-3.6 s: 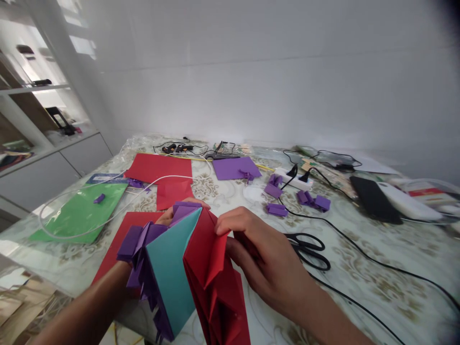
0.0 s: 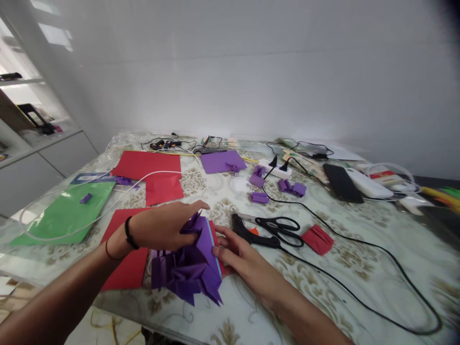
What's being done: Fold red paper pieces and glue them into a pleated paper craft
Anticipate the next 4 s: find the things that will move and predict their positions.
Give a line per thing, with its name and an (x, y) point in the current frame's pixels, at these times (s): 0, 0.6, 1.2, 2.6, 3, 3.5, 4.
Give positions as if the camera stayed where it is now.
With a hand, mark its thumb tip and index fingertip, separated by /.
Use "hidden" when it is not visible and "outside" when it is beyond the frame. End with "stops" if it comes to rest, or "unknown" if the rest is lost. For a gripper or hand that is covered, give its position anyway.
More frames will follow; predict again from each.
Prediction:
red, teal and purple pleated paper craft: (190, 261) (186, 263) (188, 257) (188, 259) (188, 259) (183, 279) (211, 250)
left hand: (197, 233)/(209, 211) (198, 248)/(207, 239) (191, 224)/(194, 231) (190, 220)/(193, 227) (194, 240)/(195, 242) (193, 256)/(201, 244) (189, 252)/(204, 252)
right hand: (208, 246)/(202, 229) (215, 262)/(204, 255) (223, 271)/(211, 267) (233, 283)/(221, 285) (221, 266)/(212, 256) (209, 285)/(206, 241) (235, 289)/(212, 294)

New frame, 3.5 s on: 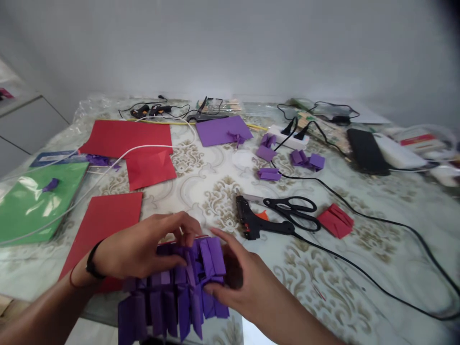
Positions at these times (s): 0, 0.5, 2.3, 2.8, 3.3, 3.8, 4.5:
red, teal and purple pleated paper craft: (176, 287) (211, 254) (205, 264) (206, 261) (207, 259) (207, 252) (206, 250)
left hand: (187, 258)/(197, 244) (180, 260)/(202, 264) (194, 273)/(187, 270) (181, 328)/(185, 332) (191, 293)/(194, 294) (190, 274)/(195, 280) (188, 241)/(196, 239)
right hand: (209, 285)/(204, 231) (245, 308)/(214, 313) (287, 300)/(256, 249) (244, 289)/(226, 255) (243, 266)/(224, 253) (244, 265)/(226, 261) (243, 275)/(227, 269)

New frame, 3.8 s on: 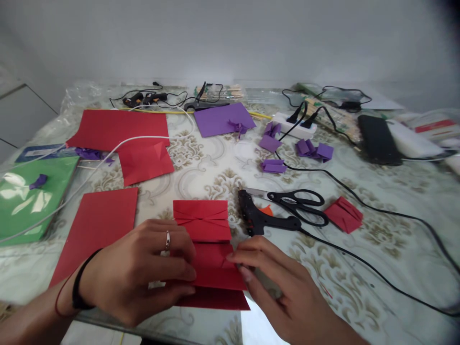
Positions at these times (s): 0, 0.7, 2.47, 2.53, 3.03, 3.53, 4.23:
red, teal and purple pleated paper craft: (207, 254) (206, 252) (201, 263) (199, 256) (190, 263) (192, 293) (206, 267)
left hand: (189, 279)/(195, 287) (186, 243)/(195, 240) (180, 206)/(180, 212) (182, 213)/(181, 217) (177, 241)/(176, 226) (133, 258)/(149, 268) (183, 265)/(194, 282)
right hand: (248, 267)/(229, 263) (247, 278)/(230, 272) (245, 304)/(229, 315) (244, 293)/(226, 298) (227, 292)/(225, 247) (260, 303)/(243, 299) (213, 277)/(214, 283)

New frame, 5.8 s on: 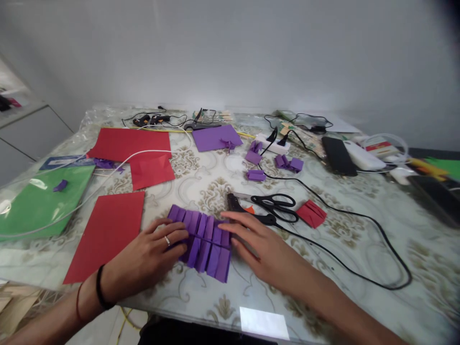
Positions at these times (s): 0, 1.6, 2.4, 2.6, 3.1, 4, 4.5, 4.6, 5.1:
red, teal and purple pleated paper craft: (201, 241) (187, 232) (191, 257) (189, 249) (182, 260) (189, 250) (189, 237) (184, 226) (184, 225)
left hand: (176, 249)/(186, 251) (172, 238)/(175, 233) unknown
right hand: (235, 238)/(218, 230) (209, 241)/(204, 245) (219, 236)/(208, 235) (220, 246)/(204, 248) (212, 236)/(200, 233) (216, 252)/(207, 253) (307, 213)/(309, 203) (306, 217)/(308, 203) (309, 219)/(315, 205)

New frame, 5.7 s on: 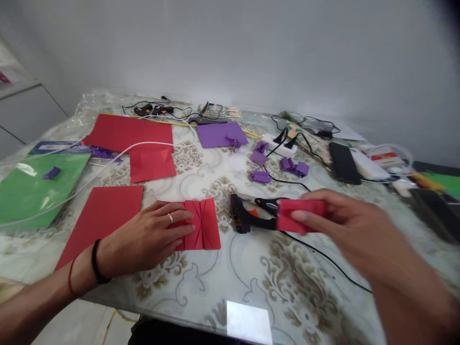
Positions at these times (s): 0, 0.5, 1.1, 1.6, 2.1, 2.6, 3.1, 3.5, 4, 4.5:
small folded red paper piece: (300, 216) (202, 230) (201, 228) (203, 228) (202, 224) (203, 226) (203, 227) (202, 227) (212, 219) (212, 223)
left hand: (178, 236)/(196, 232) (192, 233)/(194, 224) (192, 242)/(196, 234) (195, 243)/(194, 243) (193, 230)/(206, 224) (191, 209)/(199, 201) (190, 204)/(195, 200) (190, 205)/(195, 201) (193, 216)/(203, 214) (198, 226)/(208, 207)
right hand: (289, 208)/(290, 208) (206, 229)/(208, 230) (207, 249)/(204, 230) (206, 248)/(202, 230) (206, 247)/(203, 237) (206, 243)/(202, 235) (206, 246)/(203, 239) (209, 246)/(205, 229) (218, 233)/(216, 223) (215, 240)/(209, 229)

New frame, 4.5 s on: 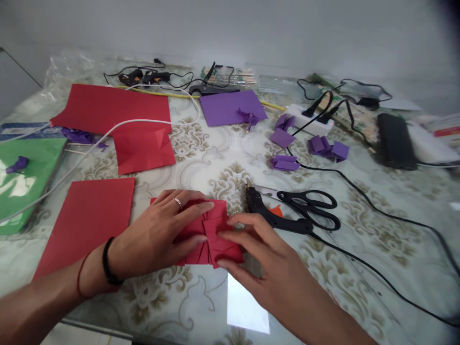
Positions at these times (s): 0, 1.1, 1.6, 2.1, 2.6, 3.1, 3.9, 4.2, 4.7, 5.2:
red, teal and purple pleated paper craft: (188, 232) (206, 236) (211, 233) (212, 235) (214, 247) (212, 235) (201, 231) (194, 230) (194, 232) (188, 230)
small folded red paper piece: (224, 240) (273, 303) (292, 295) (293, 298) (295, 306) (288, 297) (255, 280) (251, 279) (251, 283) (246, 269)
left hand: (202, 233)/(215, 209) (188, 219)/(166, 237) (169, 211)/(160, 231) (170, 212)/(167, 230) (167, 221)/(173, 237) (177, 213)/(160, 237) (196, 228)/(189, 209) (195, 229)/(198, 198) (196, 231)/(201, 202) (182, 202)/(180, 185)
right hand: (225, 251)/(218, 237) (237, 241)/(257, 271) (256, 239)/(275, 269) (256, 242)/(277, 273) (261, 251)/(279, 283) (256, 239)/(277, 271) (228, 244)/(236, 240) (227, 246)/(224, 241) (224, 246)/(207, 234) (240, 248)/(223, 239)

